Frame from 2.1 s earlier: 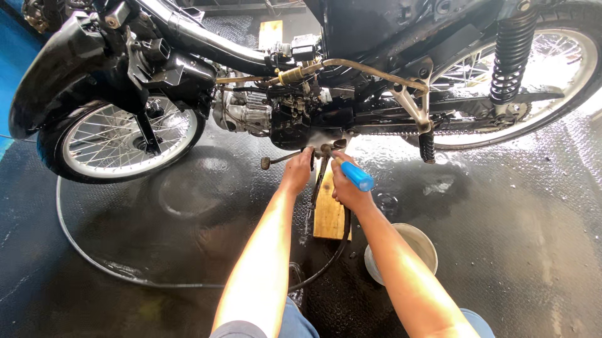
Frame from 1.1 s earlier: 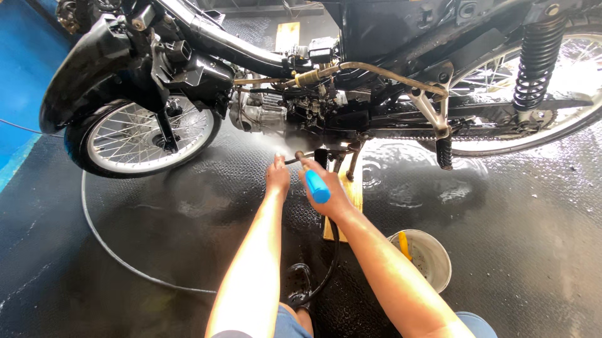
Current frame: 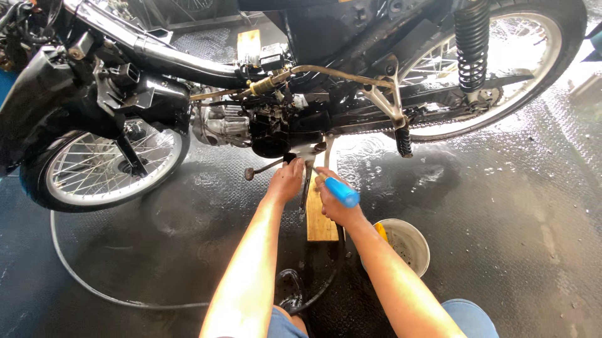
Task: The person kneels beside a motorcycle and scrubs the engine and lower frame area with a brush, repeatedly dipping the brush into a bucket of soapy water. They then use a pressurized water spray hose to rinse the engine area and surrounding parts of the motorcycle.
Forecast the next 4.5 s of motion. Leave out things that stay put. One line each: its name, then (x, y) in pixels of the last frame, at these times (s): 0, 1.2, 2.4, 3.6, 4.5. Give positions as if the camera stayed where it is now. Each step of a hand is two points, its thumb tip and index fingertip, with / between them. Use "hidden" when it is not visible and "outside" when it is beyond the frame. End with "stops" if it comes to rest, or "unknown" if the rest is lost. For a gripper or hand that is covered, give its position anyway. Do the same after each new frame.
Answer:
spray gun with blue handle: (334, 187) (367, 169) (379, 186) (345, 236) (327, 206)
yellow-handled brush: (381, 232) hidden hidden (376, 240) (366, 171)
black water hose: (334, 272) (333, 260) (334, 262) (225, 325) hidden
left hand: (302, 159)/(302, 156) (324, 151)/(322, 145) (335, 199)/(334, 178) (349, 216)/(335, 206) (333, 200)/(327, 182)
right hand: (317, 180)/(316, 169) (350, 150)/(356, 136) (360, 174)/(359, 166) (371, 262)/(382, 243) (373, 173)/(372, 168)

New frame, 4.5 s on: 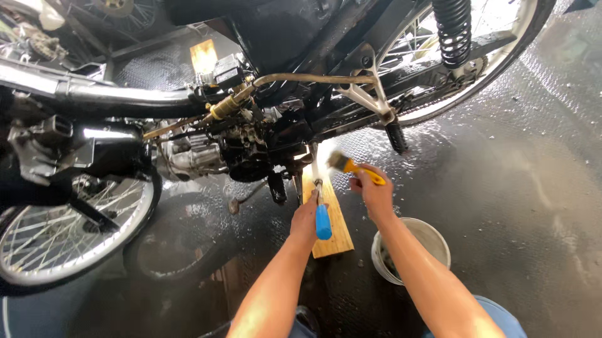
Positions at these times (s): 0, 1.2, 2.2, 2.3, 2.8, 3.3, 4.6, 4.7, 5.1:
spray gun with blue handle: (322, 212) (315, 212) (316, 211) (316, 212) (316, 210) (314, 210) (321, 197) (320, 198) (324, 201)
yellow-handled brush: (355, 168) (326, 166) (331, 165) (347, 160) (334, 153) (329, 154) (399, 245) (404, 235) (357, 171)
left hand: (326, 204)/(315, 186) (314, 189)/(315, 195) (323, 204)/(316, 191) (320, 193)/(318, 194) (315, 189)/(317, 195) (321, 205)/(313, 188) (327, 195)/(324, 190) (326, 199)/(323, 185) (327, 206)/(326, 188)
right hand: (362, 168)/(360, 162) (333, 164)/(331, 156) (340, 161)/(336, 156) (342, 161)/(337, 154) (345, 158)/(340, 151) (342, 158)/(337, 151) (393, 251)/(401, 249) (395, 238)/(401, 237) (369, 168)/(366, 167)

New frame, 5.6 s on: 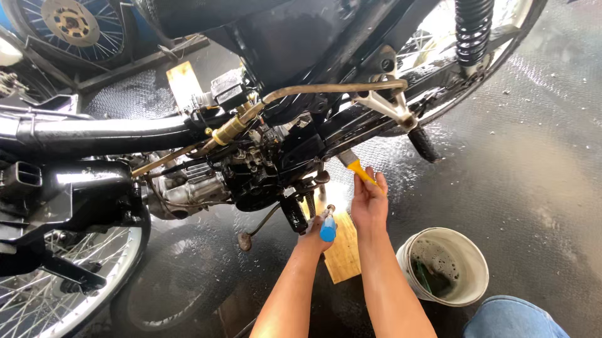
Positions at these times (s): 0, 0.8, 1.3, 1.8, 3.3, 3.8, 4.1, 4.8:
spray gun with blue handle: (328, 225) (328, 223) (328, 223) (324, 223) (342, 215) (339, 214) (338, 214) (334, 217)
yellow-handled brush: (357, 167) (348, 162) (356, 155) (436, 221) (324, 127) (314, 129) (338, 115) (326, 120)
black water hose: hidden hidden hidden (231, 332) (254, 312) (252, 312) (251, 311) hidden
left hand: (335, 226)/(326, 210) (334, 224)/(328, 208) (336, 225)/(328, 210) (330, 221)/(325, 210) (336, 197)/(338, 197) (338, 200)/(338, 204) (337, 200)/(336, 207) (337, 219)/(331, 200)
right hand: (366, 180)/(378, 172) (350, 160)/(353, 158) (356, 149)/(357, 148) (441, 209)/(437, 209) (323, 127)/(322, 124) (313, 131)/(313, 126) (328, 123)/(324, 122) (322, 138)/(321, 144)

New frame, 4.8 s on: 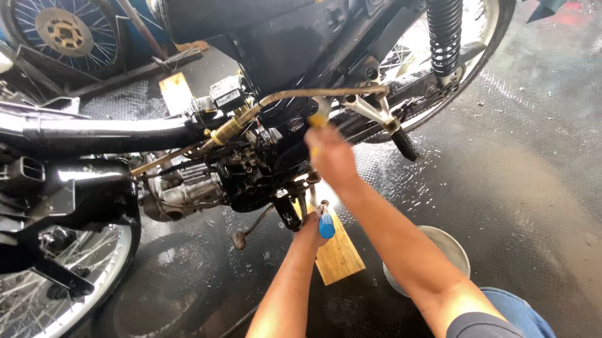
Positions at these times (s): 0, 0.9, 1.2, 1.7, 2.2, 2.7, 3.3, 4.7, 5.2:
spray gun with blue handle: (325, 222) (320, 221) (321, 221) (323, 221) (322, 220) (330, 222) (333, 221) (404, 18) (393, 25)
yellow-handled brush: (318, 127) (322, 127) (315, 137) (301, 142) (327, 133) (439, 247) (412, 273) stops
black water hose: hidden hidden hidden hidden hidden (241, 315) (240, 325) (425, 151) (423, 155)
left hand: (328, 223)/(322, 206) (324, 216)/(319, 215) (324, 211)/(321, 212) (326, 215)/(320, 205) (324, 224)/(321, 207) (328, 233)/(328, 209) (334, 223)/(326, 196) (437, 182)/(416, 136) (436, 186)/(416, 137)
right hand: (314, 144)/(314, 149) (325, 150)/(321, 144) (315, 151)/(308, 148) (302, 162)/(295, 153) (323, 149)/(321, 143) (435, 239)/(436, 237) (388, 257)/(389, 238) (375, 20)/(372, 25) (368, 33)/(368, 36)

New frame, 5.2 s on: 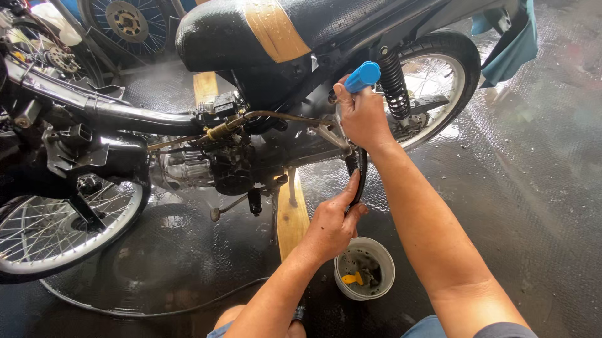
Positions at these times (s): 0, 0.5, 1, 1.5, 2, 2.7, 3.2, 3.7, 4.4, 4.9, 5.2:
spray gun with blue handle: (357, 83) (362, 83) (362, 87) (367, 87) (351, 94) (363, 118) (410, 165) (431, 184) (456, 259) (445, 177) (476, 202)
black water hose: (361, 183) (369, 182) (378, 185) (379, 187) (375, 190) (384, 260) (449, 264) (235, 321) outside outside outside
left hand: (363, 208)/(358, 169) (369, 208)/(367, 167) (379, 214)/(375, 171) (380, 213)/(378, 172) (376, 218)/(373, 177) (486, 143)/(439, 113) (581, 155)/(515, 144) outside/(578, 77) outside outside outside
right hand: (336, 86)/(340, 86) (339, 87)/(344, 87) (341, 95)/(347, 94) (344, 91)/(349, 87) (332, 102)/(339, 101) (368, 137)/(375, 122) (408, 166)/(399, 148) (386, 184)/(379, 164) (440, 228)/(410, 215) (455, 168)/(431, 181) (445, 172)/(426, 172)

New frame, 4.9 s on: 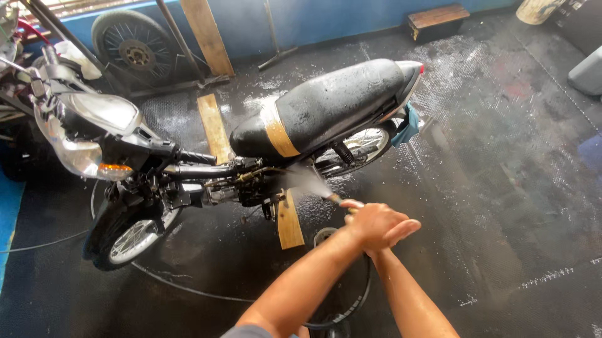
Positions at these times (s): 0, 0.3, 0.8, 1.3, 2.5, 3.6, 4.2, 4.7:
spray gun with blue handle: (356, 212) (367, 223) (351, 224) (338, 215) (336, 171) (306, 183) (295, 189) (298, 189)
black water hose: (362, 297) (370, 298) (358, 295) (345, 277) (364, 209) (350, 205) (341, 211) (342, 212)
left hand: (416, 226)/(401, 236) (401, 201)/(394, 232) (377, 208)/(370, 230) (361, 201)/(363, 210) (370, 217)/(366, 217) (352, 212)/(349, 212) (340, 220)/(338, 217) (341, 222)/(339, 220)
right hand: (359, 209)/(351, 213) (356, 210)/(350, 208) (327, 221)/(324, 208) (315, 211)/(310, 200) (321, 168)/(319, 165) (302, 182)/(298, 175) stops

